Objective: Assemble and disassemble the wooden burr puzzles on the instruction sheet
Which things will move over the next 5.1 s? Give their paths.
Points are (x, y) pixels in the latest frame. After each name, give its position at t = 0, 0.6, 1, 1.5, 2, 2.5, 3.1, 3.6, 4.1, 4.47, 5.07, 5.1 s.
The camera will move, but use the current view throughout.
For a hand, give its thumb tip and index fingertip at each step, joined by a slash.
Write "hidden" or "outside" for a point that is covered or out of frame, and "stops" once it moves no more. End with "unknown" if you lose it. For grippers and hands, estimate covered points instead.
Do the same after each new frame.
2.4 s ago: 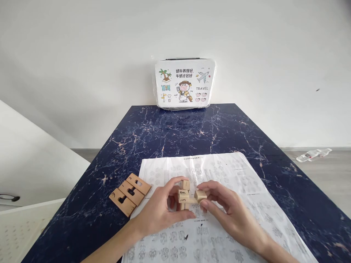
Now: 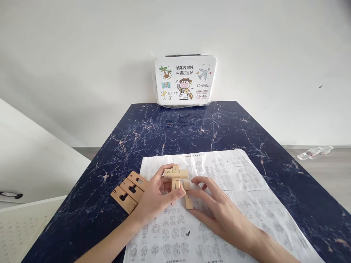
notched wooden block marked 1: (176, 181) (177, 182) (181, 188) (186, 198) (189, 204) (189, 205) (193, 207) (191, 206) (191, 204) (192, 200) (229, 157) (229, 157)
notched wooden block marked 3: (176, 174) (176, 173) (181, 179) (186, 188) (190, 194) (189, 195) (194, 200) (187, 198) (185, 202) (186, 197) (227, 158) (228, 158)
notched wooden block marked 2: (188, 196) (199, 192) (204, 194) (203, 202) (201, 207) (200, 202) (199, 211) (197, 209) (197, 208) (198, 201) (234, 158) (234, 157)
left hand: (186, 189)/(180, 170) (187, 193)/(178, 167) (192, 204)/(181, 170) (200, 224)/(190, 180) (203, 235)/(195, 185) (203, 233)/(196, 185) (207, 239)/(201, 188) (206, 243)/(198, 188) (206, 238)/(199, 186) (205, 230)/(195, 185) (195, 204)/(189, 178) (194, 203)/(189, 178)
right hand: (194, 209)/(186, 197) (201, 208)/(198, 179) (208, 206)/(195, 181) (211, 216)/(191, 191) (205, 220)/(189, 191) (203, 214)/(190, 189) (201, 220)/(192, 191) (203, 204)/(196, 203) (202, 197)/(201, 217) (200, 193)/(198, 208) (231, 162)/(228, 165) (232, 162)/(227, 164)

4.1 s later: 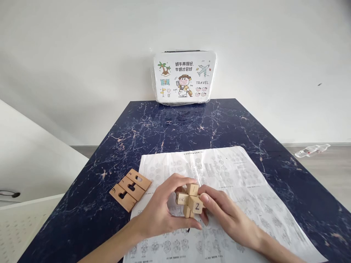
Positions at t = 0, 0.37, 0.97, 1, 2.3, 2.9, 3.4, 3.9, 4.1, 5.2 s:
notched wooden block marked 1: (190, 201) (191, 197) (228, 154) (228, 154) (232, 154) stops
notched wooden block marked 3: (184, 199) (185, 194) (226, 155) (227, 155) (231, 155) stops
notched wooden block marked 2: (196, 205) (197, 197) (232, 154) (232, 153) (235, 152) stops
flat notched wooden slat marked 3: (122, 197) (122, 197) (122, 197) (122, 197) hidden hidden (174, 190) (172, 187) (170, 183) (177, 173)
flat notched wooden slat marked 1: (132, 188) (132, 188) (132, 188) (132, 188) (138, 191) (188, 199) (190, 194) stops
flat slotted wooden slat marked 2: (139, 179) (139, 179) (139, 179) (139, 179) (146, 177) (190, 182) (193, 184) (194, 182) (195, 179) (202, 169)
left hand: (205, 234)/(198, 183) (204, 227)/(194, 182) (194, 201)/(188, 175) (193, 199)/(188, 175) (151, 189)/(142, 171) (194, 199)/(189, 168) (192, 211)/(184, 167) (188, 210)/(180, 169) (179, 202)/(174, 168) (176, 179)/(176, 188)
right hand: (201, 193)/(200, 214) (199, 190)/(196, 204) (231, 159)/(227, 162) (231, 158)/(226, 161) (203, 183)/(201, 188) (204, 180)/(202, 187) (199, 190)/(198, 191) (199, 193)/(195, 180) (203, 189)/(197, 178) (207, 176)/(206, 182)

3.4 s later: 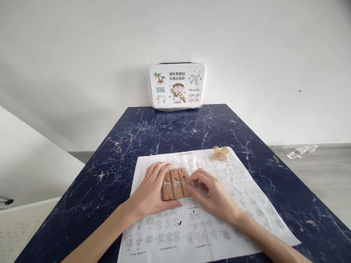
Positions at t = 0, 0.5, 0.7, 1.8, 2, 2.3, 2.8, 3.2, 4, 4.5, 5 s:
flat notched wooden slat marked 3: (167, 188) (166, 186) (164, 182) (170, 172) (176, 175) (178, 177) (179, 177) (178, 178) (182, 178) (181, 175) (170, 163)
flat slotted wooden slat marked 2: (185, 182) (186, 180) (187, 177) (193, 168) (191, 170) (189, 170) (190, 172) (185, 176) (177, 185) (176, 181) (168, 169)
left hand: (183, 206)/(177, 166) (180, 206)/(173, 169) (172, 199)/(168, 168) (168, 176)/(169, 186) (174, 181)/(181, 185) (175, 182)/(182, 186) (173, 182)/(181, 185) (173, 184)/(181, 184) (175, 183)/(175, 186) (172, 179)/(175, 182) (167, 170)/(171, 177)
right hand: (190, 186)/(189, 187) (190, 190)/(187, 178) (194, 186)/(189, 176) (197, 173)/(197, 180) (194, 176)/(194, 182) (192, 180)/(190, 180) (195, 183)/(194, 182) (191, 187)/(189, 188) (183, 196)/(181, 202) (185, 195)/(181, 191) (179, 209)/(174, 182)

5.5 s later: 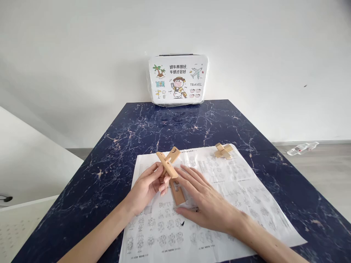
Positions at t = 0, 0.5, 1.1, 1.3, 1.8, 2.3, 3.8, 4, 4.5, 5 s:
flat notched wooden slat marked 3: (169, 160) (169, 159) (168, 161) (172, 164) (175, 168) (174, 167) (178, 178) (178, 178) (178, 178) (180, 175)
flat notched wooden slat marked 1: (177, 192) (180, 200) (191, 176) (188, 182) (198, 166) (191, 174) (182, 187) (183, 186) (182, 186) (187, 183)
flat slotted wooden slat marked 2: (167, 165) (168, 166) (168, 168) (172, 171) (176, 175) (175, 175) (179, 185) (180, 185) (180, 186) (178, 184)
left hand: (166, 166)/(168, 173) (165, 166)/(168, 173) (174, 174)/(178, 171) (177, 177)/(179, 174) (181, 182)/(181, 180) (180, 183)/(181, 183) (185, 190)/(183, 177) (185, 189)/(184, 183) (186, 191)/(184, 186) (183, 190)/(172, 187)
right hand: (179, 207)/(171, 175) (180, 215)/(171, 184) (200, 188)/(189, 159) (196, 196)/(185, 164) (213, 162)/(189, 161) (203, 182)/(186, 164) (183, 209)/(184, 172) (182, 206)/(183, 173) (184, 204)/(181, 176) (189, 192)/(181, 175)

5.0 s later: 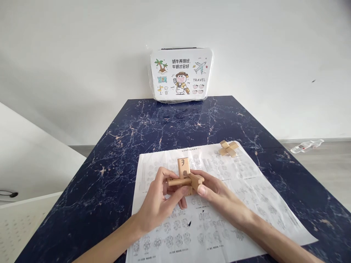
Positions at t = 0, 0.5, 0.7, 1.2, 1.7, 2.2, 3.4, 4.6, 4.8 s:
flat notched wooden slat marked 3: (184, 172) (183, 173) (184, 172) (185, 173) (186, 174) (183, 180) (187, 185) (209, 143) (209, 143)
flat notched wooden slat marked 1: (195, 181) (195, 182) (195, 180) (196, 180) (196, 182) (189, 195) (191, 201) (208, 144) (208, 144)
flat slotted wooden slat marked 2: (182, 181) (182, 183) (183, 182) (184, 181) (185, 183) (182, 190) (182, 191) (207, 143) (207, 143)
left hand: (188, 188)/(176, 184) (188, 187)/(173, 188) (188, 186)/(176, 185) (192, 196)/(180, 184) (190, 198)/(182, 188) (191, 203)/(181, 165) (198, 218)/(188, 169) (191, 200)/(192, 194) (192, 200)/(191, 194)
right hand: (195, 190)/(185, 173) (196, 192)/(182, 175) (196, 189)/(183, 174) (196, 187)/(184, 174) (194, 192)/(182, 177) (192, 208)/(181, 181) (196, 183)/(177, 182) (185, 194)/(186, 201) (184, 195)/(186, 201)

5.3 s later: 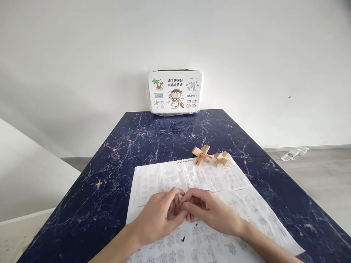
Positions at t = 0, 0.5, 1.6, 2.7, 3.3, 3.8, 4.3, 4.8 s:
right hand: (181, 205)/(182, 212) (182, 206)/(183, 213) (183, 206)/(182, 212) (182, 206)/(183, 213) (181, 207)/(182, 214) (206, 171)/(209, 192) (229, 157)/(233, 164) (224, 154)/(222, 154)

